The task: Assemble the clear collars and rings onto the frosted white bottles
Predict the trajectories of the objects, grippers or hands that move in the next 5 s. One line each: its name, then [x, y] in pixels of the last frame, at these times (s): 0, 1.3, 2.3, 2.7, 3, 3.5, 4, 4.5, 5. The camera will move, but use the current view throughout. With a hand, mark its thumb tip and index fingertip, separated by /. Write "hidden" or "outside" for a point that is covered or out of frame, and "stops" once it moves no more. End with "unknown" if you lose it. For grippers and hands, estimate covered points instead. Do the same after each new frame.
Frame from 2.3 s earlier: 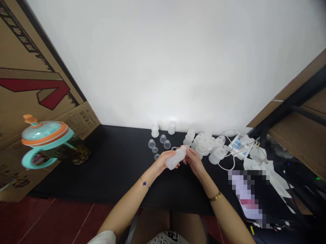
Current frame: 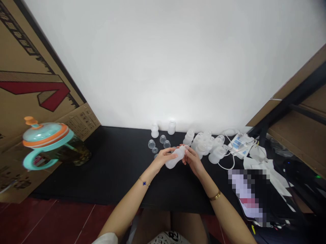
frosted white bottle with nipple collar: [175, 158] [175, 155] [179, 161] [176, 161] [176, 163] [179, 164] [180, 161] [176, 151] [180, 150]
left hand: [178, 155]/[179, 151] [180, 160]/[177, 152] [183, 158]/[179, 156] [175, 151]/[183, 158] [176, 153]/[183, 158] [183, 160]/[178, 157] [184, 159]/[179, 156] [174, 147]/[177, 145] [178, 151]/[176, 145]

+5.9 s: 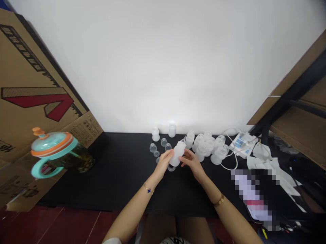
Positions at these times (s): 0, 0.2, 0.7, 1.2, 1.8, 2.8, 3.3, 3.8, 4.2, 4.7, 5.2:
frosted white bottle with nipple collar: [178, 154] [179, 154] [179, 153] [179, 153] [186, 150] [181, 155] stops
clear dome cap: [153, 147] [153, 147] [153, 147] [153, 147] [153, 147] [159, 144] [157, 143] [158, 144] [160, 144] [163, 145] [167, 147]
left hand: [175, 151]/[178, 149] [176, 152]/[178, 150] [178, 153]/[178, 150] [178, 154]/[177, 149] [152, 143]/[151, 138] [154, 140]/[157, 141] [153, 141]/[158, 140] [154, 142]/[158, 141] [156, 142]/[157, 140] [161, 143]/[161, 141] [165, 147]/[165, 143]
right hand: [179, 157]/[179, 149] [181, 154]/[180, 149] [184, 151]/[183, 150] [182, 152]/[180, 150] [188, 149]/[186, 148] [183, 152]/[180, 150] [182, 154]/[181, 149] stops

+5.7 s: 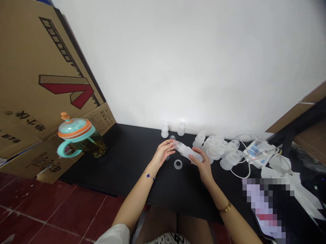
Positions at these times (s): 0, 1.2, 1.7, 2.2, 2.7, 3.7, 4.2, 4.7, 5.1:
left hand: [174, 143]/[174, 141] [173, 142]/[173, 141] [172, 141]/[173, 141] [173, 142]/[173, 141] [173, 142]/[173, 141] [174, 143]/[174, 141] [187, 160]/[177, 136] [190, 175]/[178, 138] [190, 176]/[180, 138]

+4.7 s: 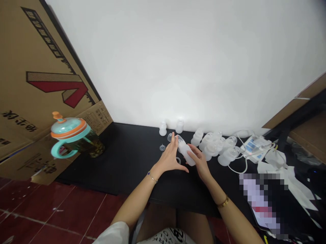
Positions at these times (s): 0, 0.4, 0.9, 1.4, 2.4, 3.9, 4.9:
left hand: [188, 172]/[176, 135] [189, 173]/[178, 136] [189, 171]/[177, 135] [187, 170]/[176, 135] [186, 174]/[184, 140] stops
right hand: [188, 151]/[187, 144] [186, 152]/[184, 145] [188, 154]/[185, 143] [186, 168]/[187, 141] [189, 172]/[187, 141] [186, 174]/[187, 142] [184, 175]/[189, 142]

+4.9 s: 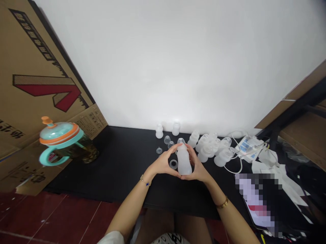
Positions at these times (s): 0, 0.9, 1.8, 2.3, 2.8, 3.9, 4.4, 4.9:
frosted white bottle with nipple collar: [183, 160] [183, 161] [183, 151] [184, 151] [185, 150] [189, 151] stops
clear dome cap: [181, 142] [181, 143] [182, 138] [185, 138] [185, 138] [190, 144] [191, 145] [193, 145]
left hand: [182, 179]/[183, 143] [181, 179]/[182, 144] [185, 168]/[176, 139] [184, 165]/[184, 144] [182, 164]/[184, 144] [185, 170]/[191, 153] stops
right hand: [181, 178]/[185, 144] [181, 178]/[185, 144] [183, 157]/[179, 150] [182, 157]/[181, 148] [182, 156]/[182, 149] [184, 154]/[192, 141] [187, 155]/[194, 141] [190, 156]/[189, 143]

